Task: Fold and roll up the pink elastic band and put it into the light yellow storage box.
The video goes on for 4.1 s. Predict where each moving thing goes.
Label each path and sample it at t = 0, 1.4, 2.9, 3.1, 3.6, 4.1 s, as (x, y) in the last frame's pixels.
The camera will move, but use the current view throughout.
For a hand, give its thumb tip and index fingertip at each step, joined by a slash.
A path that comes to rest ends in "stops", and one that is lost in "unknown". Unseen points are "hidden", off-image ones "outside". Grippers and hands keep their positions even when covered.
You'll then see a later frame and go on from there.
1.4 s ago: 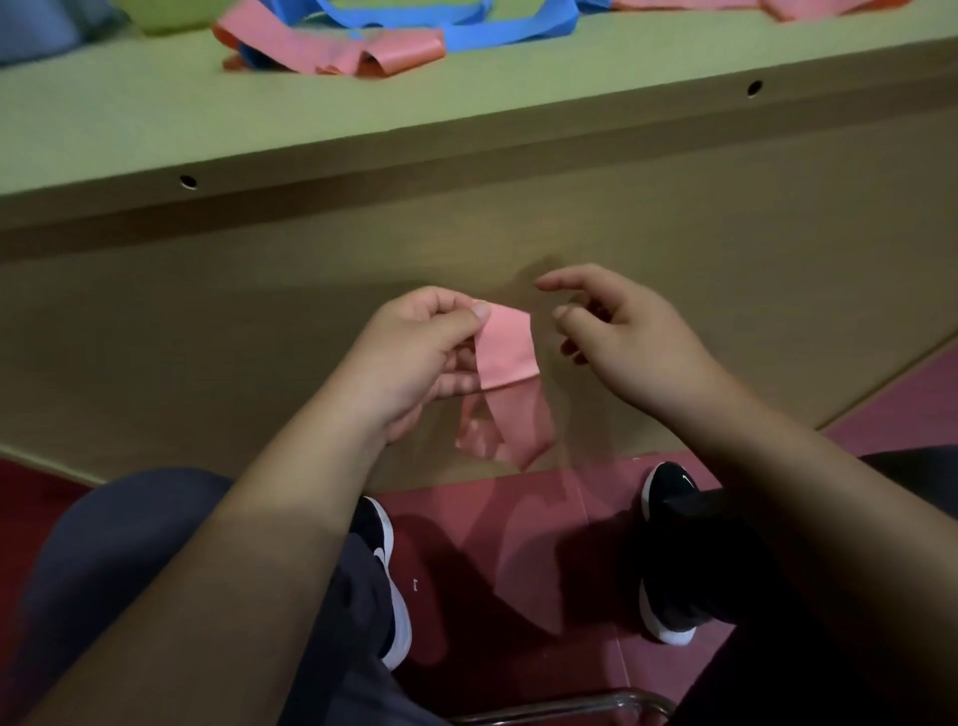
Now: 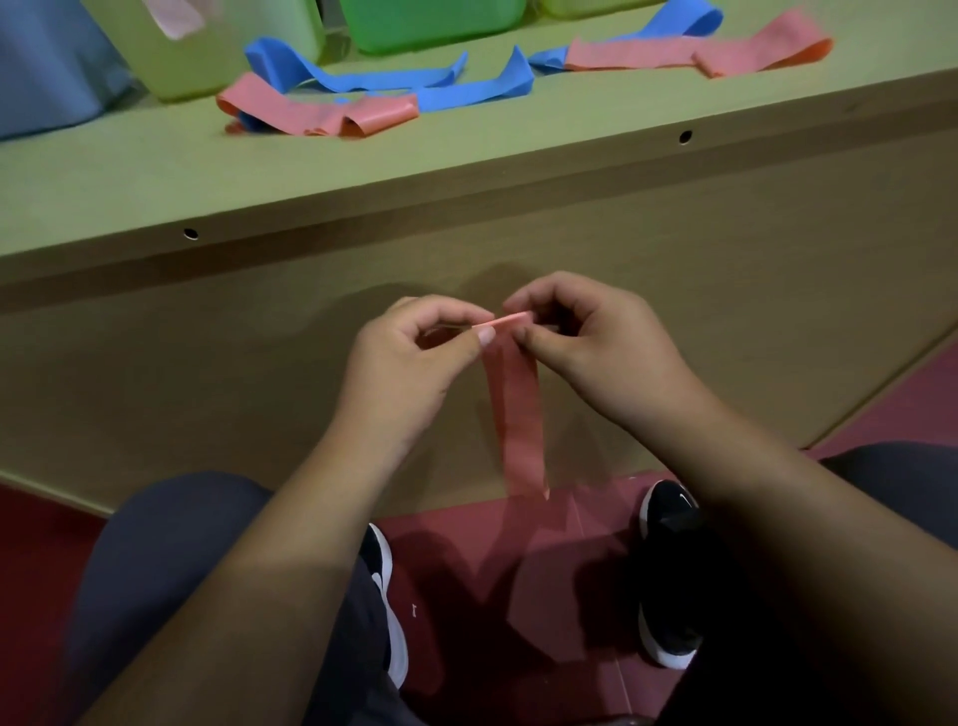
pink elastic band: (516, 392) (476, 288) (504, 352) (495, 377) (486, 362) (507, 364)
pink elastic band: (311, 114) (311, 114) (460, 384) (434, 381) (442, 376) (455, 353)
left hand: (494, 331)/(492, 318) (343, 121)/(369, 68) (419, 315)/(441, 316) (440, 344)/(434, 343) (439, 338)/(444, 323) (463, 321)/(462, 316)
right hand: (520, 333)/(513, 317) (479, 229)/(472, 232) (486, 303)/(467, 302) (476, 322)/(463, 321) (476, 318)/(470, 324) (497, 315)/(489, 317)

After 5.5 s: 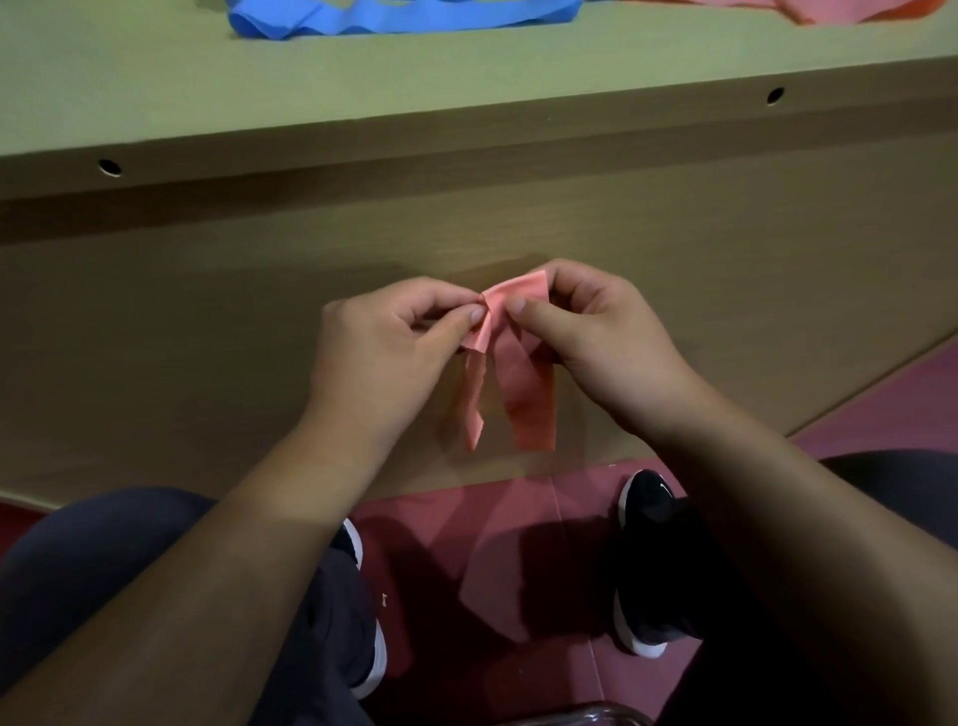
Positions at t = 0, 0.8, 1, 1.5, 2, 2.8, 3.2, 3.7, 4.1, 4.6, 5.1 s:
pink elastic band: (524, 359) (534, 363) (519, 360) (522, 360) (538, 355) (578, 399) (587, 438) (552, 408) (529, 413) (519, 428) (503, 427)
pink elastic band: (474, 364) (477, 365) (477, 365) (480, 366) (470, 375) (482, 400) (480, 453) (514, 420) (485, 417) (476, 421) (467, 414)
left hand: (473, 312)/(480, 299) (457, 325)/(458, 323) (456, 322)/(459, 319) (448, 332)/(458, 327) (452, 325)/(471, 310) (483, 365)/(486, 372) (480, 441)/(414, 453) (470, 365)/(470, 383) (469, 376)/(467, 378) (461, 374)/(465, 367) (471, 373)/(472, 365)
right hand: (516, 306)/(506, 309) (529, 312)/(518, 317) (527, 333)/(486, 312) (523, 341)/(518, 346) (545, 317)/(541, 315) (546, 361)/(543, 370) (549, 408)/(546, 420) (524, 376)/(523, 386) (511, 379)/(499, 386) (509, 393)/(489, 390) (490, 404)/(486, 398)

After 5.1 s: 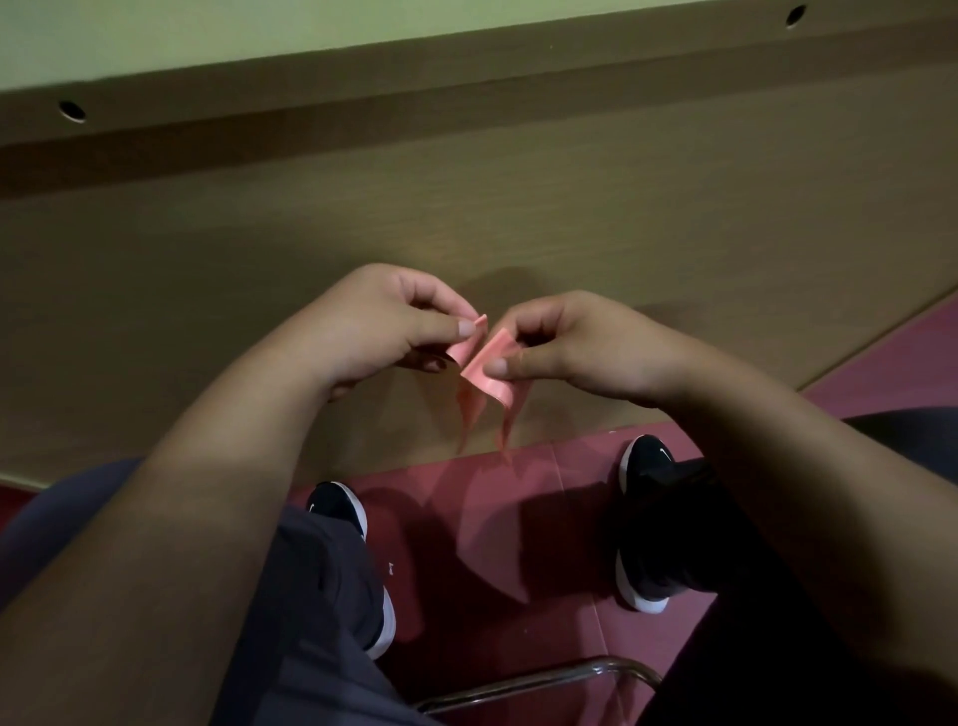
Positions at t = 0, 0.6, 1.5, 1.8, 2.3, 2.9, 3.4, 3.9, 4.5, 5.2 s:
pink elastic band: (506, 389) (513, 387) (516, 394) (515, 396) (506, 391) (480, 367) (496, 356) (495, 348) (497, 364) (493, 343)
pink elastic band: (469, 377) (469, 372) (478, 382) (488, 398) (481, 394) (470, 367) (482, 359) (487, 351) (495, 364) (488, 343)
left hand: (472, 334)/(473, 327) (484, 341)/(486, 334) (483, 345)/(487, 338) (484, 344)/(489, 336) (477, 359)/(489, 330) (473, 311)/(481, 289) (476, 299)/(478, 269) (475, 289)/(471, 270) (472, 295)/(470, 276) (472, 287)/(466, 273)
right hand: (493, 366)/(488, 360) (488, 357)/(496, 359) (489, 366)/(498, 368) (488, 364)/(501, 366) (475, 356)/(507, 362) (496, 338)/(491, 332) (500, 319)/(493, 317) (498, 315)/(499, 317) (518, 267)/(502, 292) (518, 261)/(495, 288)

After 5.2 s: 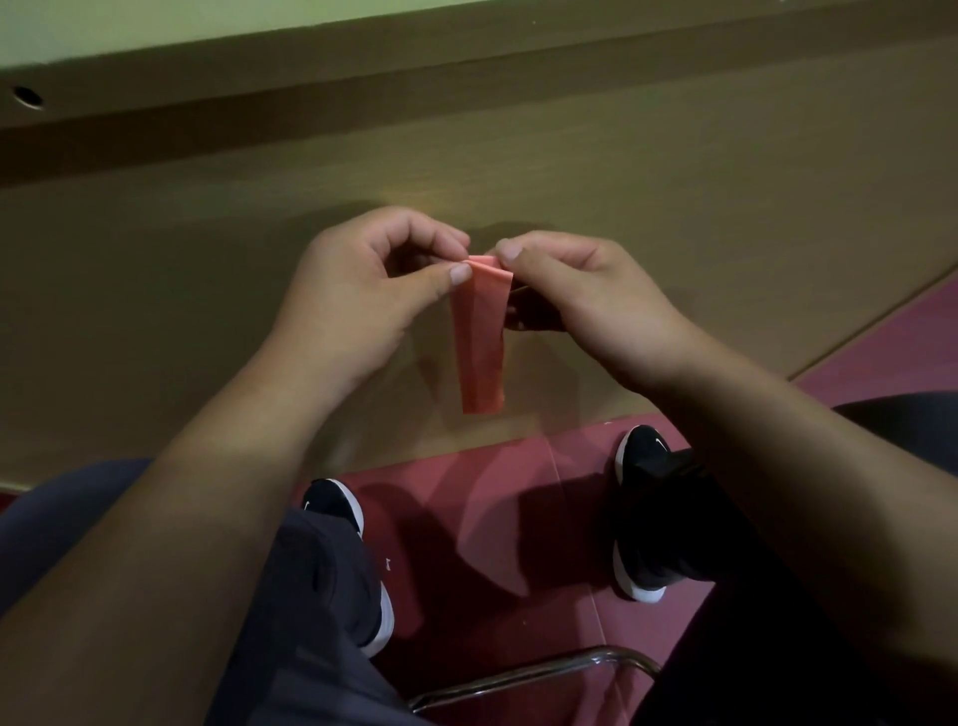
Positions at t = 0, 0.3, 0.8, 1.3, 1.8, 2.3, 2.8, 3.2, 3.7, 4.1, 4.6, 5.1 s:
pink elastic band: (482, 335) (480, 341) (475, 328) (479, 329) (473, 333) (474, 329) (479, 338) (485, 338) (477, 334) (497, 334) (501, 334) (504, 347)
pink elastic band: (477, 335) (474, 341) (470, 329) (473, 329) (467, 333) (468, 329) (472, 338) (477, 338) (470, 334) (490, 335) (496, 334) (499, 347)
left hand: (459, 278)/(453, 263) (461, 278)/(453, 262) (458, 262)/(452, 247) (459, 261)/(451, 248) (459, 263)/(451, 248) (459, 262)/(451, 250) (468, 264)/(459, 254) (471, 268)/(463, 256) (465, 269)/(452, 237) (462, 234)/(462, 238) (492, 251)/(482, 250) (480, 269)/(465, 245)
right hand: (506, 251)/(483, 278) (511, 243)/(477, 264) (510, 246)/(476, 259) (509, 248)/(475, 263) (511, 249)/(475, 263) (511, 250)/(473, 264) (496, 280)/(482, 264) (500, 274)/(479, 260) (499, 262)/(490, 253) (501, 256)/(508, 248) (513, 248)/(522, 251) (505, 257)/(514, 247)

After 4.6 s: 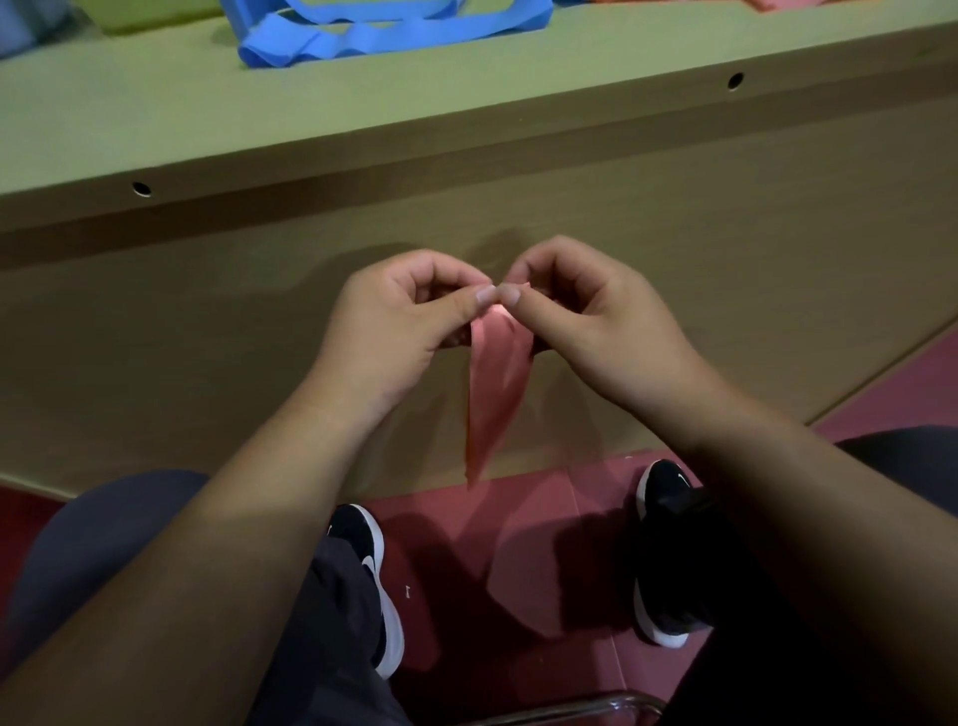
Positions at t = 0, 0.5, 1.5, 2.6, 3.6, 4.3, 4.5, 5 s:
pink elastic band: (500, 367) (502, 378) (497, 372) (513, 346) (518, 357) (605, 325) (667, 299) (827, 202)
pink elastic band: (495, 367) (498, 379) (491, 373) (513, 346) (515, 357) (602, 325) (664, 298) (823, 201)
left hand: (492, 296)/(484, 295) (481, 311)/(469, 291) (489, 314)/(482, 290) (490, 315)/(487, 291) (494, 284)/(497, 287) (591, 240)/(596, 237) (653, 212)/(657, 213) outside
right hand: (508, 294)/(517, 296) (502, 301)/(510, 293) (513, 303)/(510, 297) (514, 313)/(515, 290) (526, 294)/(525, 275) (619, 239)/(618, 230) (704, 199)/(697, 200) (900, 87)/(893, 91)

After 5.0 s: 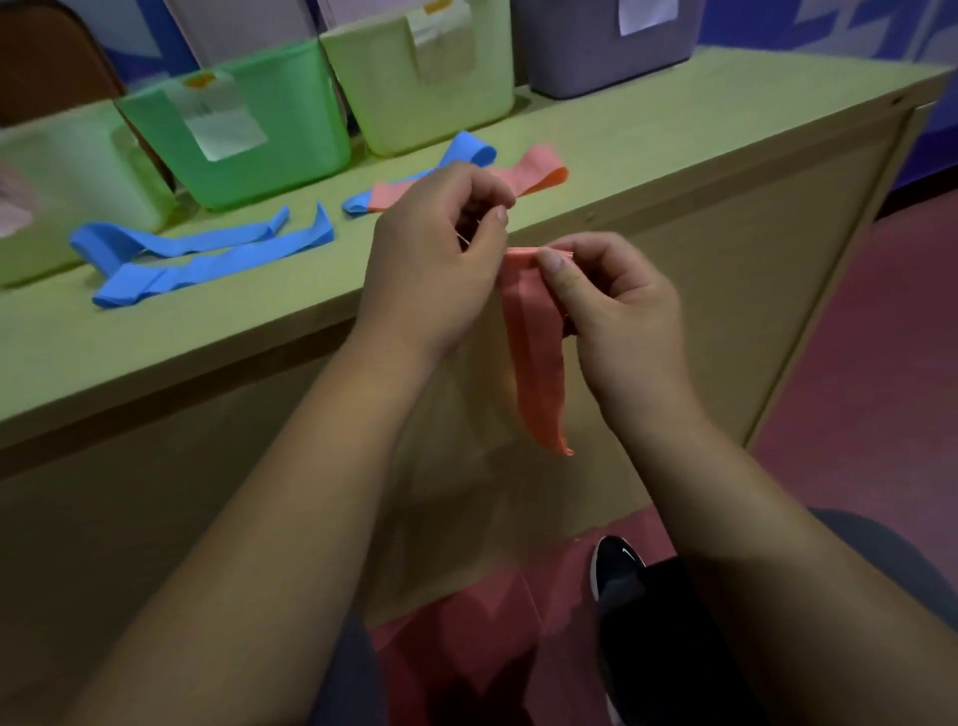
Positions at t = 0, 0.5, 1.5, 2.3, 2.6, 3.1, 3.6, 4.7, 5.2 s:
pink elastic band: (536, 341) (546, 343) (489, 381) (317, 590) (302, 630) (311, 597) (345, 574) (369, 554) (351, 568)
pink elastic band: (533, 341) (543, 343) (487, 382) (317, 590) (302, 630) (311, 597) (345, 574) (369, 554) (351, 568)
pink elastic band: (516, 177) (501, 181) (438, 222) (385, 374) (296, 624) (324, 521) (363, 532) (393, 525) (363, 531)
left hand: (493, 218)/(504, 207) (478, 178)/(476, 168) (409, 272)/(410, 270) (253, 574)/(276, 548) (245, 595)/(268, 550) (248, 548)/(257, 516) (287, 503)/(314, 489) (332, 492)/(339, 468) (306, 492)/(318, 462)
right hand: (548, 262)/(546, 264) (559, 251)/(553, 257) (486, 297)/(482, 308) (306, 546)/(298, 548) (282, 579)/(278, 581) (293, 541)/(293, 544) (321, 507)/(316, 513) (349, 497)/(343, 501) (341, 496)/(336, 493)

